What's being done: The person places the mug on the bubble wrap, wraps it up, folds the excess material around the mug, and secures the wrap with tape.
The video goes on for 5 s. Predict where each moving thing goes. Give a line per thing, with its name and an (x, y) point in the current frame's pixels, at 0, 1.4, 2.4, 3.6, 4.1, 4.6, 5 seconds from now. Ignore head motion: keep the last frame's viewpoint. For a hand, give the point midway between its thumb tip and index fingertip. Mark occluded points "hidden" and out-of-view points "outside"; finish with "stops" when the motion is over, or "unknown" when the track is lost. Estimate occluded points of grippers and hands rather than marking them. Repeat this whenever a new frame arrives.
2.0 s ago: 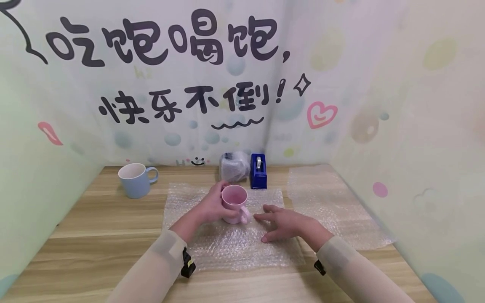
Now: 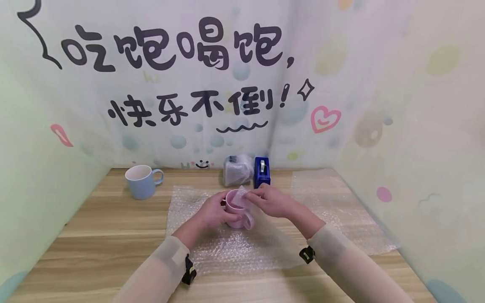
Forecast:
bubble wrap sheet: (230, 234) (230, 235) (237, 233) (242, 234) (242, 229) (240, 219) (236, 215)
left hand: (239, 206) (208, 192) (234, 205) (232, 209) (231, 211) stops
right hand: (245, 199) (246, 203) (246, 201) (243, 198) (239, 270) (234, 243) (237, 199)

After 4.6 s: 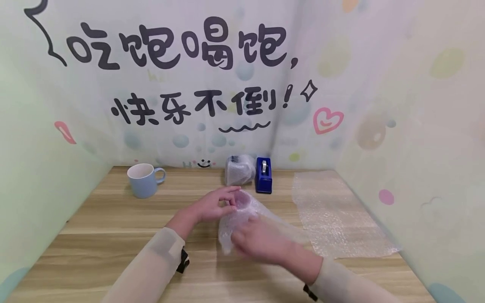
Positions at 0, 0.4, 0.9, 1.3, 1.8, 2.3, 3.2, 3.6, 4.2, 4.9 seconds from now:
bubble wrap sheet: (242, 219) (238, 214) (238, 214) (237, 215) (239, 216) (245, 213) (238, 218) (239, 218) (239, 211) (237, 207)
left hand: (234, 210) (230, 209) (234, 195) (233, 200) (234, 206) (239, 211) (234, 198) stops
right hand: (236, 243) (240, 198) (239, 194) (239, 210) (239, 208) (251, 196) (242, 205) (239, 215) (241, 206) (241, 194)

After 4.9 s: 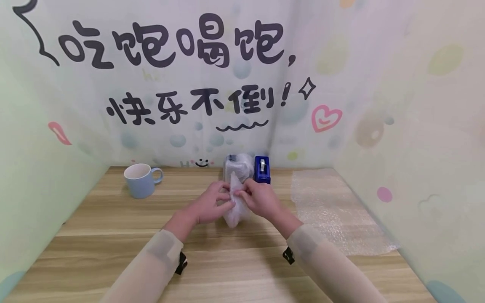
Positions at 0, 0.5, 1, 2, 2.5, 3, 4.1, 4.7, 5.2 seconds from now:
right hand: (238, 194) (236, 198) (236, 202) (239, 202) (263, 178) (264, 181) (268, 170) (269, 179) (273, 184)

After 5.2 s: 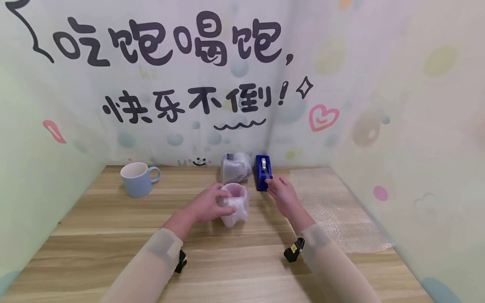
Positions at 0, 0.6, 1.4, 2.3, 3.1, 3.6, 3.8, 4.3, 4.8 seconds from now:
strip of clear tape: (266, 174) (267, 188) (266, 179) (266, 184) (253, 180) (237, 178) (236, 179) (234, 184) (234, 187)
right hand: (270, 183) (267, 204) (266, 188) (266, 189) (251, 177) (235, 171) (235, 170) (233, 174) (234, 178)

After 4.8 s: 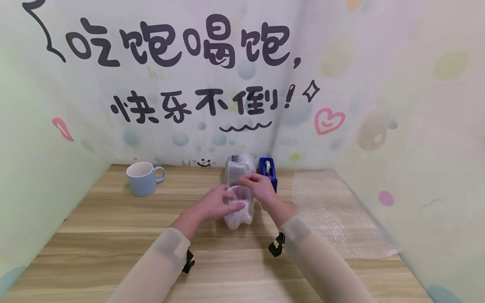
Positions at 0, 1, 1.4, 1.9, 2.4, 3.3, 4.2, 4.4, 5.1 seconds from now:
pink mug: (239, 206) (240, 206) (240, 206) (239, 207) (238, 205) (230, 205) (207, 183) (207, 177) (210, 169)
bubble wrap sheet: (239, 212) (240, 212) (240, 211) (240, 212) (237, 208) (231, 209) (208, 186) (207, 180) (210, 171)
left hand: (240, 204) (241, 202) (244, 203) (243, 198) (231, 184) (220, 203) (194, 187) (195, 182) (202, 177)
right hand: (239, 180) (237, 187) (238, 187) (242, 183) (244, 212) (247, 205) (221, 181) (219, 179) (224, 184)

